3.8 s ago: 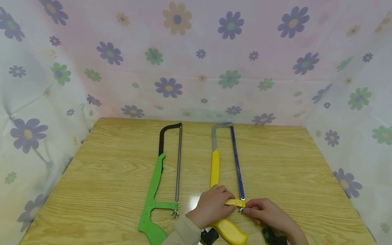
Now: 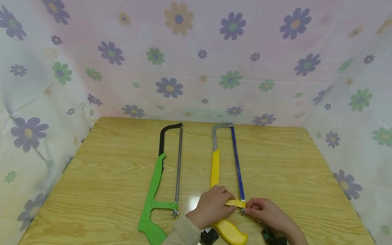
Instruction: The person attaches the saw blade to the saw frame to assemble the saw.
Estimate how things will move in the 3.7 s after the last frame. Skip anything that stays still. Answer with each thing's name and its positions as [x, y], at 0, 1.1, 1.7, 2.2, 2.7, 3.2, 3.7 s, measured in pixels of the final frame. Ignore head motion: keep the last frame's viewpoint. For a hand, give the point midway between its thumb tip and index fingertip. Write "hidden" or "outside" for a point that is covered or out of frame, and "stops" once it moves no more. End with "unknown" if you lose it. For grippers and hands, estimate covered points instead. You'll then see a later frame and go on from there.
right hand: [250, 212] [249, 213] [249, 213] [250, 213] [249, 210] [251, 204] unknown

